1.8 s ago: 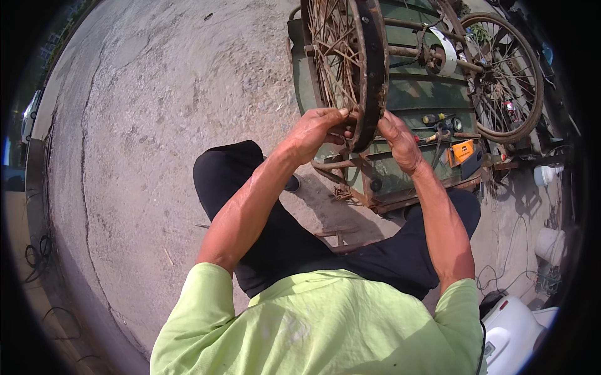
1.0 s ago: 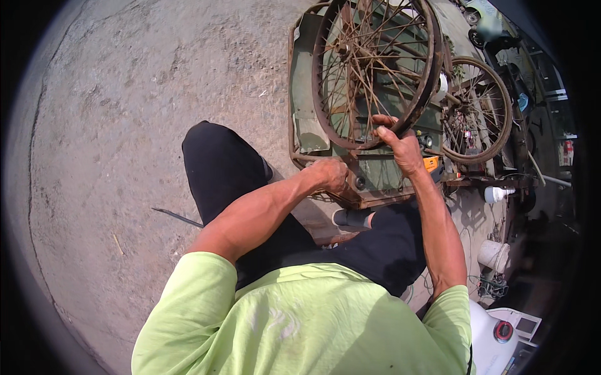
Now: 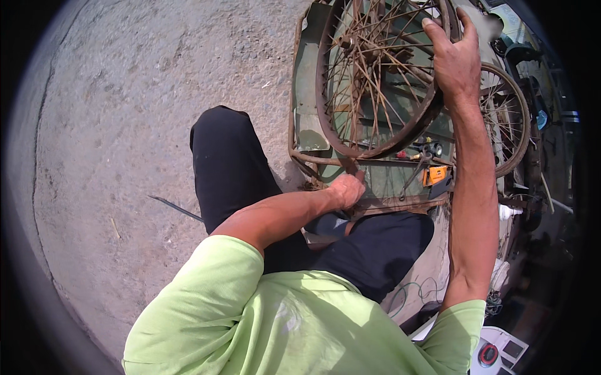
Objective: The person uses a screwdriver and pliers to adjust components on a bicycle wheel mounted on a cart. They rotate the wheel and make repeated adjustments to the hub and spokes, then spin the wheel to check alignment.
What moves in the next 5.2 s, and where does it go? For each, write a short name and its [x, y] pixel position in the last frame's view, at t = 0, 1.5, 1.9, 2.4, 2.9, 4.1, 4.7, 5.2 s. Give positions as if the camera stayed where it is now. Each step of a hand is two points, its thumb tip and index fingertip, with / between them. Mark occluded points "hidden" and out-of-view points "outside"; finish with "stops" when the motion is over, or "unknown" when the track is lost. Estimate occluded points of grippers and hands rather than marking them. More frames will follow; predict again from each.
small round metal spoke wrench: hidden [346, 141] [345, 143] [347, 135] [353, 139] [354, 136] [357, 139] [360, 138]
left hand: [353, 196]/[357, 188] [342, 144]/[340, 138] [340, 147]/[341, 139] [345, 133]/[344, 120] [349, 138]/[350, 129] [353, 139]/[353, 132] [359, 134]/[358, 136] [362, 136]/[363, 137]
right hand: [431, 22]/[455, 11] outside outside outside outside outside outside outside

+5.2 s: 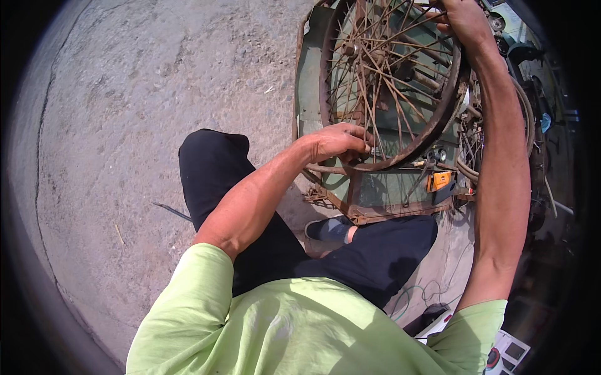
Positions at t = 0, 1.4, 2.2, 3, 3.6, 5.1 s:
left hand: [369, 149]/[370, 149] [368, 143]/[358, 139] [371, 147]/[371, 143] [370, 142]/[370, 148] [373, 151]/[364, 150] [370, 152]/[362, 146]

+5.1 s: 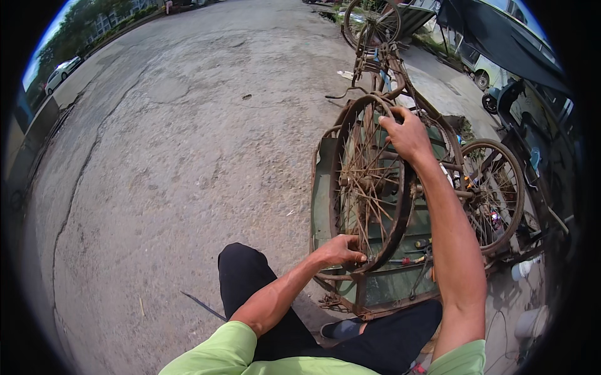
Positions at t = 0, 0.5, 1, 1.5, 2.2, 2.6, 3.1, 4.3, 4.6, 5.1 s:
left hand: [366, 258]/[361, 254] [362, 255]/[352, 247] [362, 254]/[352, 250] [363, 255]/[371, 250] [366, 253]/[365, 257] [367, 255]/[361, 258] [357, 253]/[360, 249] [363, 250]/[373, 251] [374, 251]/[363, 258] [370, 252]/[357, 249]
right hand: [382, 118]/[390, 112] [383, 126]/[393, 118] [386, 129]/[396, 120] [382, 104]/[382, 107] [381, 107]/[382, 110] [387, 112]/[388, 113] [388, 120]/[392, 115] [391, 132]/[399, 122] [389, 135]/[399, 123] [392, 143]/[401, 131]

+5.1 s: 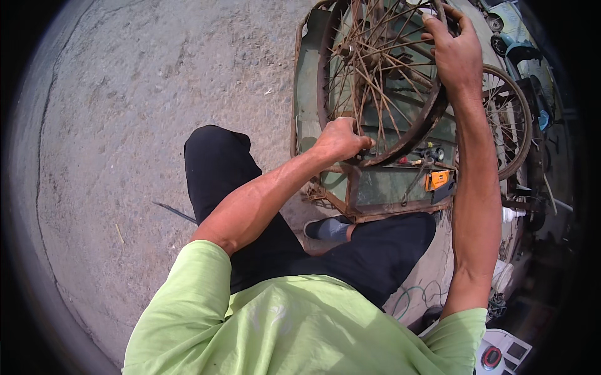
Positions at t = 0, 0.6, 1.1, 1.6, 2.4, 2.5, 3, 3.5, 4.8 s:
rusty spoked wheel without tire: [379, 64] [384, 62] [384, 60] [389, 58] [391, 51] [392, 53] [393, 54] [383, 58] [388, 57]
small round metal spoke wrench: [365, 148] [384, 139] [383, 144] [364, 151] [354, 147] [355, 148] [358, 145] [378, 140] [366, 146]
left hand: [371, 144]/[354, 138] [378, 130]/[386, 117] [387, 132]/[380, 127] [376, 145]/[361, 142] [357, 145]/[339, 142] [361, 145]/[341, 143] [362, 140]/[352, 144] [377, 126]/[380, 118] [374, 139]/[358, 137]
right hand: [430, 14]/[439, 8] outside outside [422, 9]/[431, 8] [421, 47]/[443, 32] [422, 41]/[442, 28] [423, 27]/[439, 18] outside outside

